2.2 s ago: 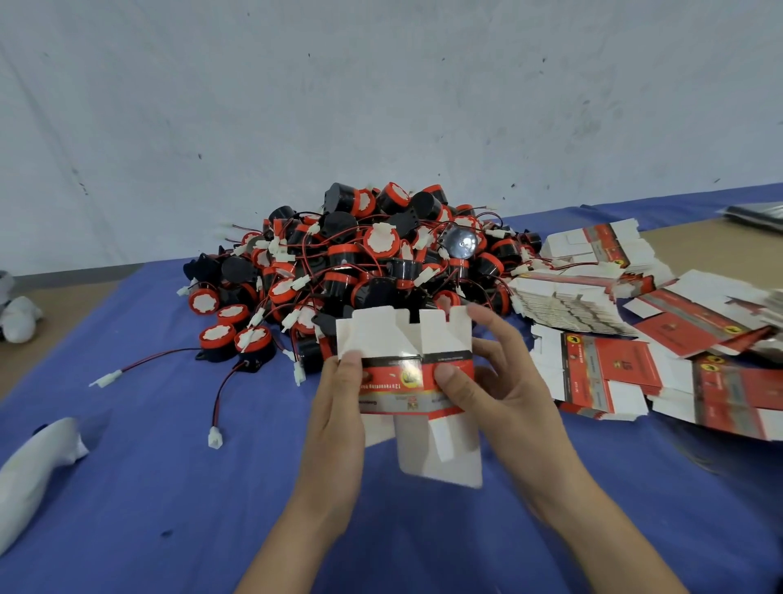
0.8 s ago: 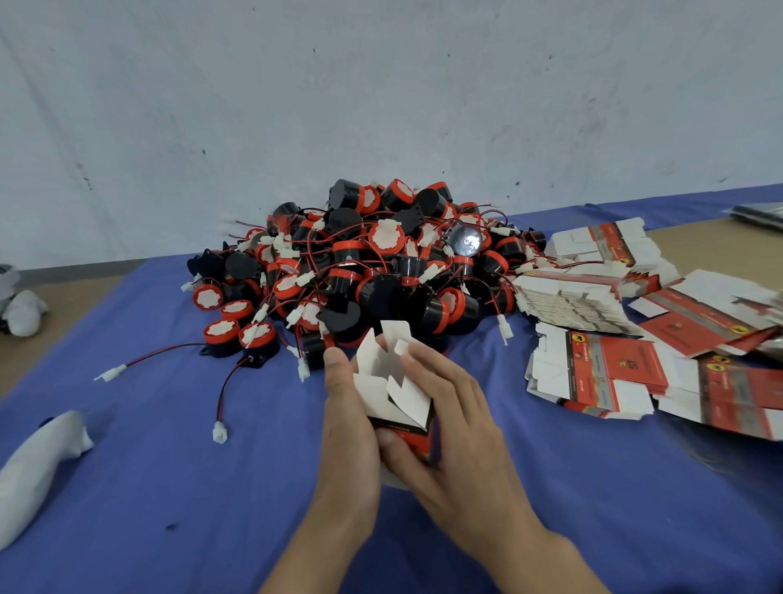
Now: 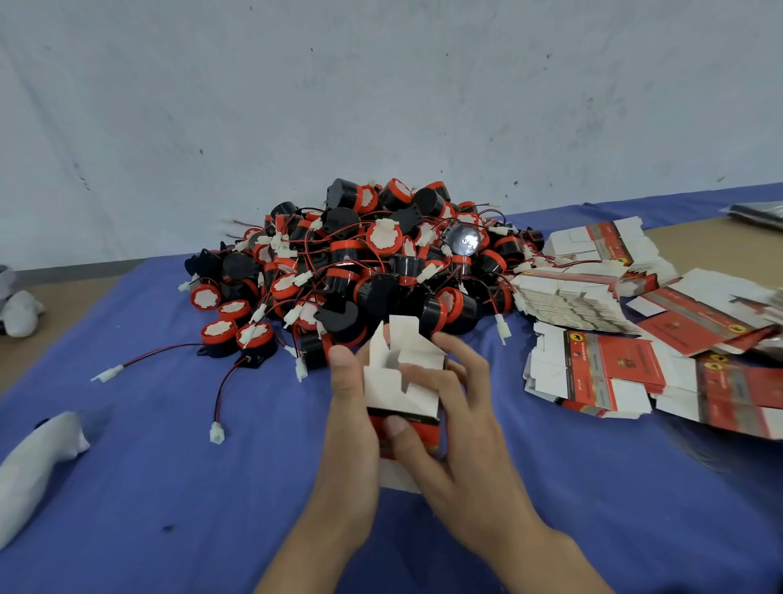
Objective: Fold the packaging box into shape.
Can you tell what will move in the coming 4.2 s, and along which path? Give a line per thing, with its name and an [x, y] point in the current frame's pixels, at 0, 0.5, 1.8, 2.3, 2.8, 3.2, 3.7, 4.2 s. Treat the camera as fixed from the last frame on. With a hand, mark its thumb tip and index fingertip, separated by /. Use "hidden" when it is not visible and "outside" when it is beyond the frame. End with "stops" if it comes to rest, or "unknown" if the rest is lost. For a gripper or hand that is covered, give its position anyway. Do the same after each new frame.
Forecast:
red and white packaging box: [403, 404] [412, 419] [408, 423] [413, 422] [411, 423] [417, 417] [441, 403] [439, 408]
left hand: [346, 350]/[426, 345] [384, 377]/[411, 352] [396, 412]/[417, 372] [396, 403]/[405, 387] [396, 394]/[411, 378] [400, 393]/[417, 358] [401, 366]/[426, 344] [413, 384]/[434, 355]
right hand: [392, 416]/[397, 373] [411, 401]/[408, 363] [400, 423]/[411, 349] [405, 424]/[395, 377] [405, 398]/[392, 368] [417, 399]/[402, 370] [450, 391]/[440, 355] [441, 400]/[430, 359]

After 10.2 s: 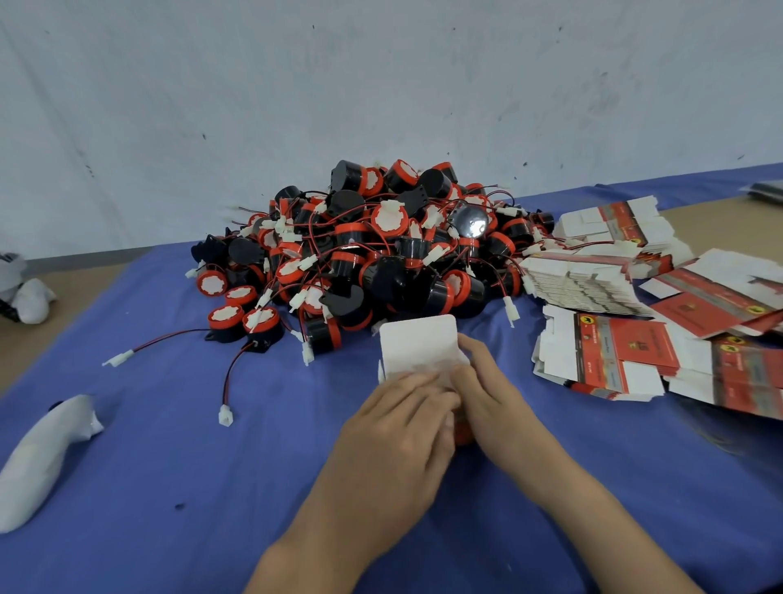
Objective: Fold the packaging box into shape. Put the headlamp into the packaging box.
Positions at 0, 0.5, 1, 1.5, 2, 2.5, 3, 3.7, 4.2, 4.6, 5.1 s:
red and white packaging box: [425, 374] [438, 391] [418, 415] stops
black and red headlamp with wire: [263, 327] [263, 327] [272, 363] [274, 354] [370, 351] [430, 359] [434, 353] [441, 357] [438, 355] [438, 350] [353, 326]
left hand: [445, 416]/[452, 398] [244, 410]/[241, 387] [206, 447]/[214, 431] [233, 375]/[234, 383] [341, 344]/[343, 334] [405, 360]/[414, 339] [388, 350]/[412, 337] [413, 359]/[409, 386] [412, 364]/[452, 360] [409, 370]/[444, 358] [351, 360]/[347, 325]
right hand: [449, 366]/[431, 346] [453, 363]/[468, 311] [461, 351]/[478, 296] [464, 348]/[474, 297] [385, 381]/[421, 304] [405, 379]/[418, 308] [411, 377]/[420, 317] [440, 346]/[431, 321] [436, 349]/[422, 323] [444, 348]/[425, 314] [437, 393]/[462, 306]

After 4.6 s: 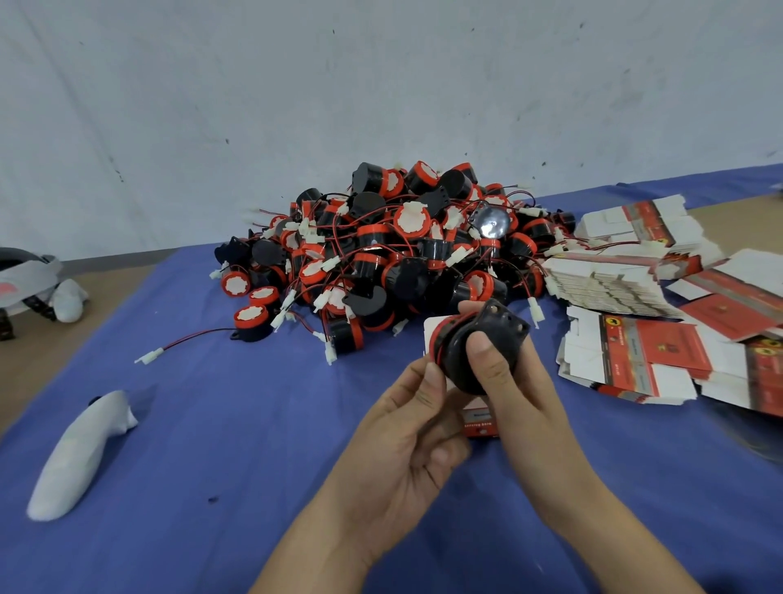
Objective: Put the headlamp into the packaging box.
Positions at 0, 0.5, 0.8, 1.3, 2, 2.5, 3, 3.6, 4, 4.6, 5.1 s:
red and white packaging box: [473, 410] [473, 410] [434, 408] [414, 432] [420, 420] [434, 407] [442, 400] [432, 402] [428, 404] stops
black and red headlamp with wire: [471, 350] [390, 326] [429, 368] [426, 399] [414, 411] [430, 403] stops
left hand: [440, 370]/[472, 358] [383, 360]/[380, 325] [402, 392]/[423, 364] [397, 408]/[427, 391] [382, 411]/[411, 409] [415, 393]/[433, 386] [410, 370]/[428, 336] [413, 370]/[413, 343] [396, 376]/[401, 365] [387, 378]/[400, 367] [388, 379]/[404, 375]
right hand: [478, 347]/[457, 314] [466, 393]/[488, 307] [446, 422]/[450, 344] [434, 442]/[422, 372] [420, 393]/[420, 379] [436, 386]/[431, 370] stops

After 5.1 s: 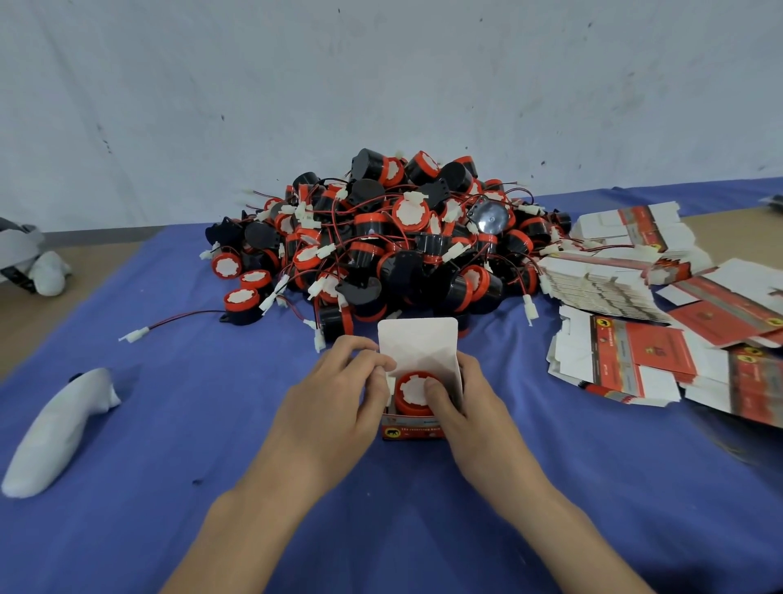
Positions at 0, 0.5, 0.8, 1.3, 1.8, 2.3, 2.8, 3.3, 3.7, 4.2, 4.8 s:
red and white packaging box: [418, 393] [417, 393] [417, 393] [409, 394] [403, 396] [396, 397] [399, 397] [415, 378] [419, 376] [412, 388] [396, 373]
black and red headlamp with wire: [417, 393] [417, 393] [417, 392] [412, 392] [408, 392] [398, 393] [406, 395] [415, 383] [414, 378] [409, 389] [401, 373]
left hand: [381, 368]/[396, 365] [382, 378]/[391, 373] [380, 377]/[392, 375] [371, 382]/[360, 403] [370, 393]/[370, 405] [367, 394]/[368, 415] [375, 384]/[403, 379] [342, 355]/[378, 355] [354, 343]/[386, 339] [386, 368]/[403, 353] [383, 351]/[397, 363]
right hand: [432, 378]/[429, 359] [430, 377]/[429, 355] [430, 377]/[428, 355] [423, 378]/[413, 357] [417, 379]/[408, 350] [407, 388]/[395, 354] [415, 383]/[410, 357] [428, 374]/[427, 351] [429, 370]/[427, 346] [422, 376]/[407, 343] [430, 327]/[395, 318]

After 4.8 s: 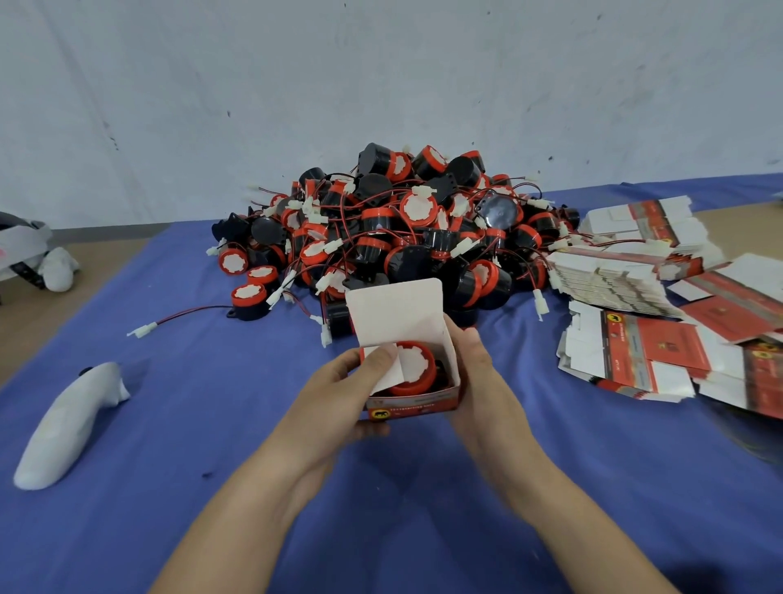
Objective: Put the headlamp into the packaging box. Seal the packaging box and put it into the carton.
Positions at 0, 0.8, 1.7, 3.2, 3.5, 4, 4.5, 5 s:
red and white packaging box: [406, 367] [413, 381] [422, 385] [419, 403] [424, 413] [420, 419] stops
black and red headlamp with wire: [411, 367] [414, 393] [424, 393] [419, 408] [425, 417] hidden hidden hidden
left hand: [393, 345]/[407, 358] [399, 353]/[409, 350] [406, 360]/[425, 352] [382, 370]/[413, 370] [391, 378]/[425, 375] [372, 392]/[410, 385] [398, 422]/[419, 407] [412, 446]/[431, 423]
right hand: [441, 321]/[405, 313] [430, 364]/[412, 346] [433, 360]/[416, 350] [430, 372]/[425, 365] [431, 371]/[443, 386] [431, 457]/[432, 391] [434, 452]/[437, 418] [438, 444]/[448, 438]

